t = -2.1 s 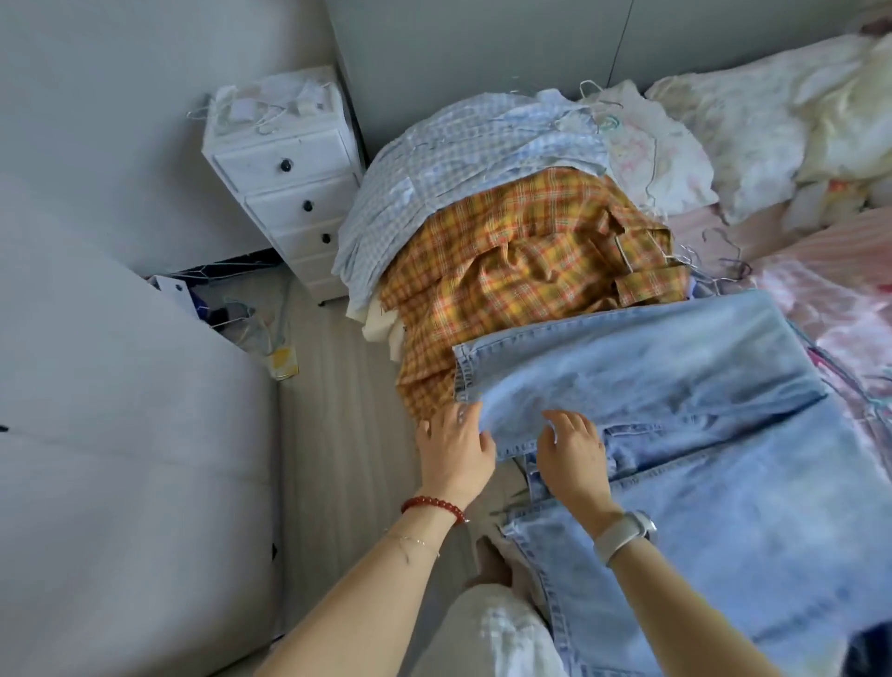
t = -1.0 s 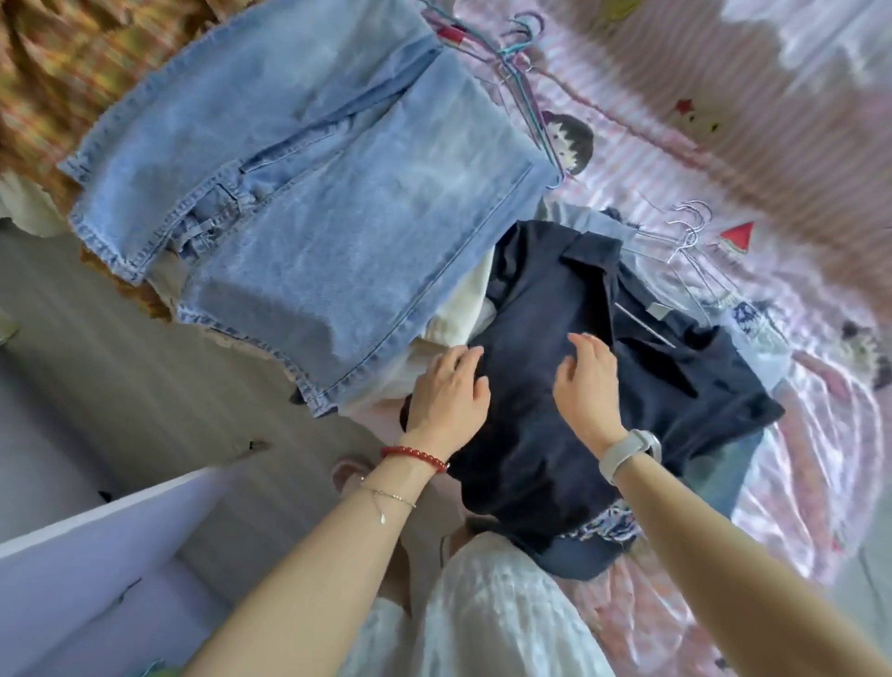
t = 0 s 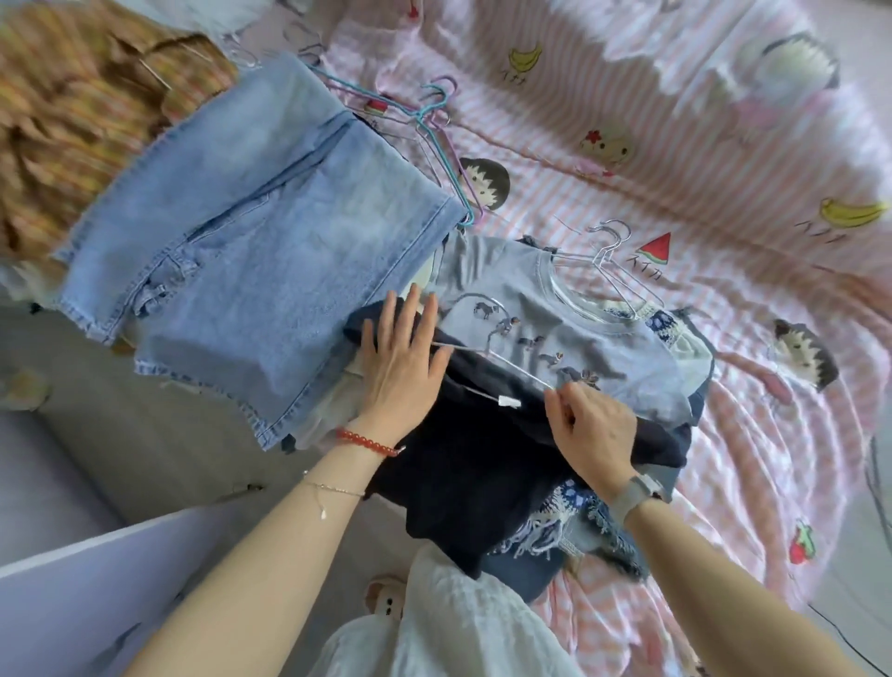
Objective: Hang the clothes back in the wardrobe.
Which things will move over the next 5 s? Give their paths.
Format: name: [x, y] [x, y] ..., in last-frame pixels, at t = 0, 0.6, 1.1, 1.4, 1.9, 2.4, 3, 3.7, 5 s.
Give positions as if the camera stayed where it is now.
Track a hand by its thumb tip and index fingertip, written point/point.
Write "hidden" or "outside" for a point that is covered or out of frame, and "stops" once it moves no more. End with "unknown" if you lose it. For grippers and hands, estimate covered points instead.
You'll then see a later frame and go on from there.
black collared shirt on hanger: [481, 447] outside outside hidden hidden hidden hidden hidden hidden
gray printed T-shirt on hanger: [557, 335] [557, 335] [557, 335] [557, 335] [557, 335] [557, 335] [557, 335] [557, 335] [518, 384]
left hand: [441, 340]/[428, 294] outside unknown
right hand: [552, 383]/[567, 415] outside outside unknown

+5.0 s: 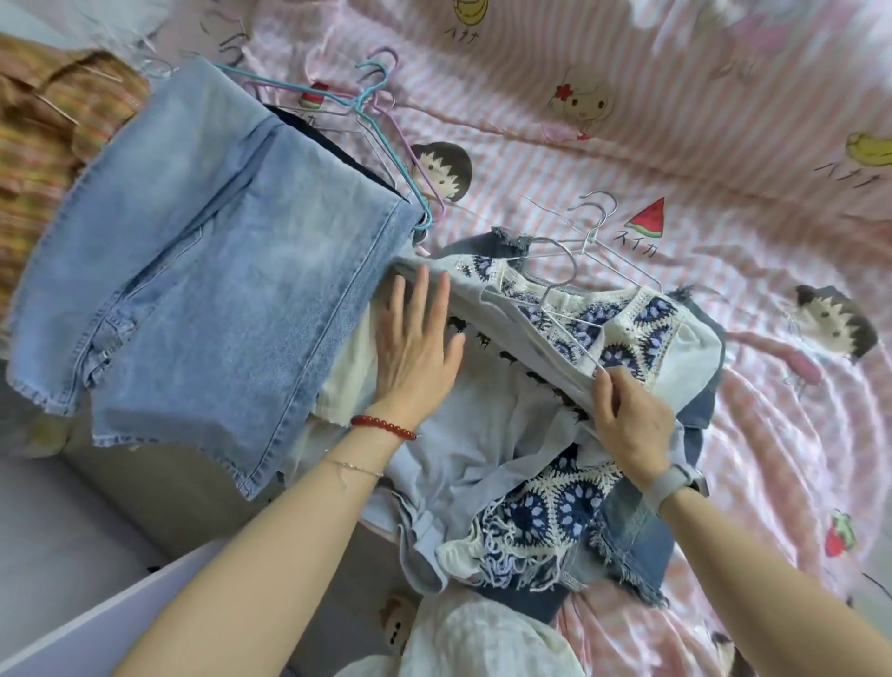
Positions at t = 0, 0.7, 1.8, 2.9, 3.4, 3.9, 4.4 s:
gray printed T-shirt on hanger: [495, 419] [258, 628] outside outside stops
blue and white crochet top on hanger: [571, 461] [571, 461] [571, 461] [571, 461] [571, 461] [571, 461] [515, 419]
left hand: [458, 331]/[438, 269] [136, 600]/[145, 632] unknown
right hand: [598, 370]/[601, 394] [316, 497]/[347, 508] unknown

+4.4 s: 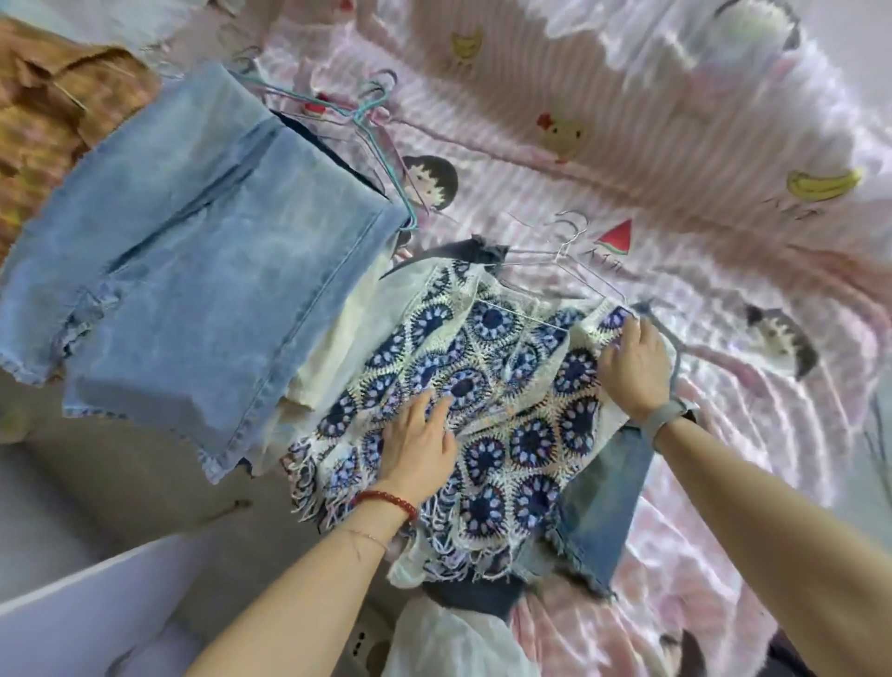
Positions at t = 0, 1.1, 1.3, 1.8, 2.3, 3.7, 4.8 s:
blue and white crochet top on hanger: [481, 412] [482, 449] [481, 459] [281, 547] outside outside hidden
left hand: [450, 425]/[445, 384] [465, 319]/[452, 338] [423, 386]/[411, 418] outside/[42, 667] outside unknown
right hand: [612, 351]/[627, 322] [619, 352]/[625, 371] [576, 352]/[579, 359] [304, 499]/[315, 491] outside unknown

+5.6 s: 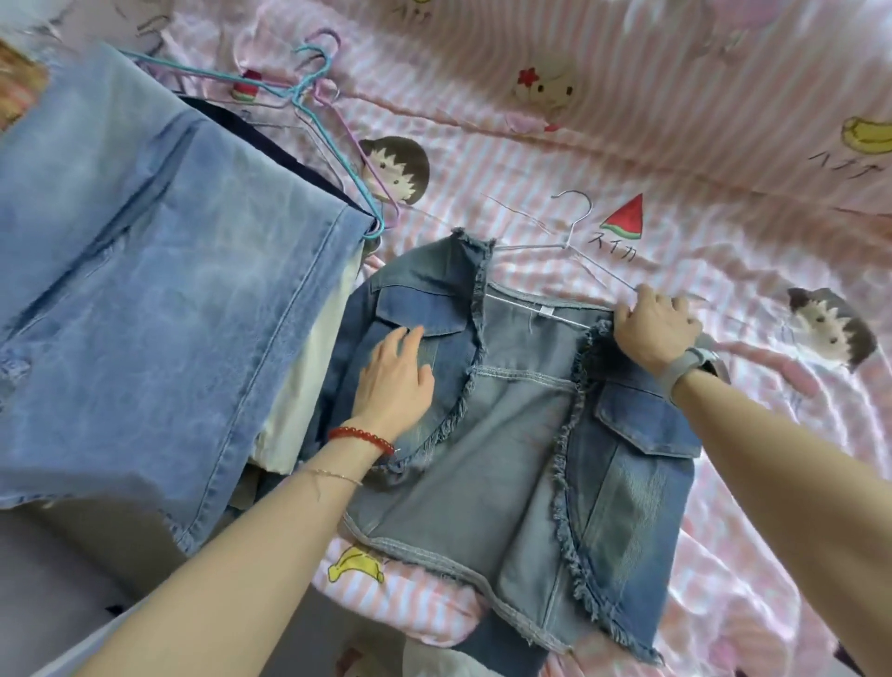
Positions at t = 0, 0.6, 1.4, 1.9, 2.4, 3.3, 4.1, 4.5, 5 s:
frayed denim jacket on hanger: [516, 433] [517, 477] outside outside hidden outside hidden hidden hidden
left hand: [423, 361]/[415, 320] [442, 312]/[426, 316] outside outside unknown
right hand: [628, 298]/[642, 296] [638, 336]/[641, 351] [153, 640]/[193, 638] outside unknown

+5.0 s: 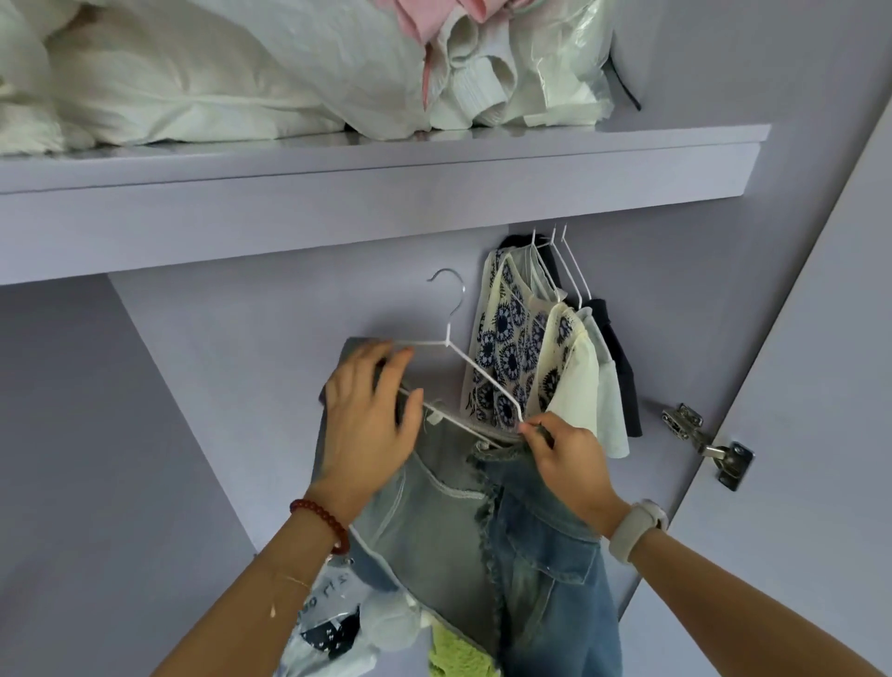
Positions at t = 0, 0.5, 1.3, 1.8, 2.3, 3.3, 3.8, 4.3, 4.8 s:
frayed denim jacket on hanger: [474, 530] [506, 428] [510, 394] stops
left hand: [415, 385]/[405, 346] [437, 279]/[447, 203] [512, 473]/[521, 416] outside unknown
right hand: [522, 420]/[523, 419] [544, 297]/[544, 306] [630, 523]/[632, 482] outside unknown

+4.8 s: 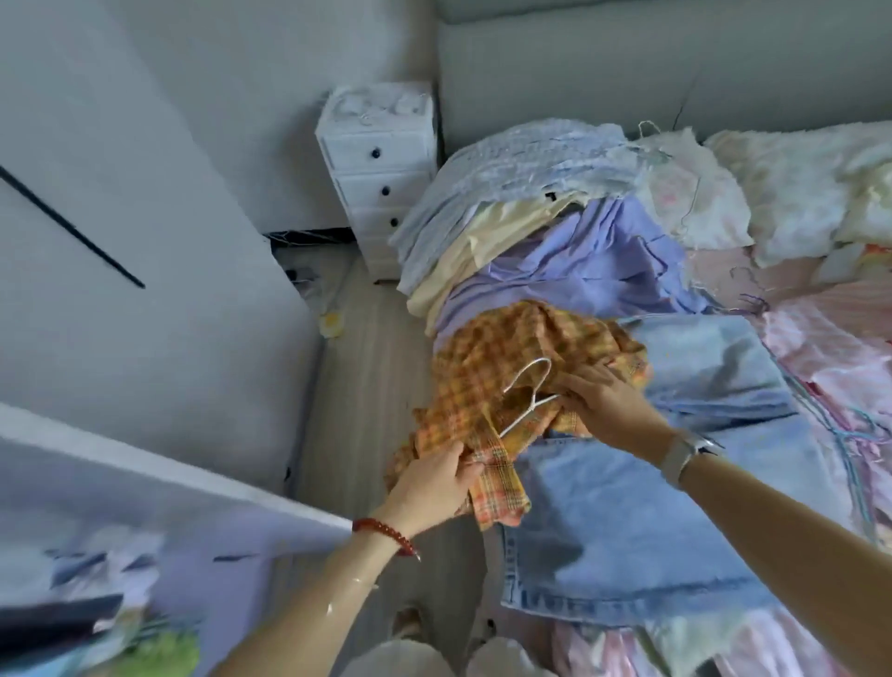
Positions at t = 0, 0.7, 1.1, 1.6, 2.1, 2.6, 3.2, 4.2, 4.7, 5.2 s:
orange plaid shirt on hanger: [509, 391] outside outside outside outside outside outside hidden hidden hidden
lavender shirt on hanger: [578, 272] [578, 272] [578, 272] [578, 272] [578, 272] [578, 272] [578, 272] [578, 272] [601, 242] [617, 233]
light blue jeans on hanger: [669, 475] [669, 475] [669, 475] [669, 475] [669, 475] [669, 475] [669, 475] [669, 475] [634, 435] [636, 451]
left hand: [481, 458]/[465, 468] outside unknown
right hand: [566, 401]/[562, 387] outside outside outside outside outside outside [670, 311]/[670, 303] [686, 309]/[682, 320] [672, 291]/[669, 298]

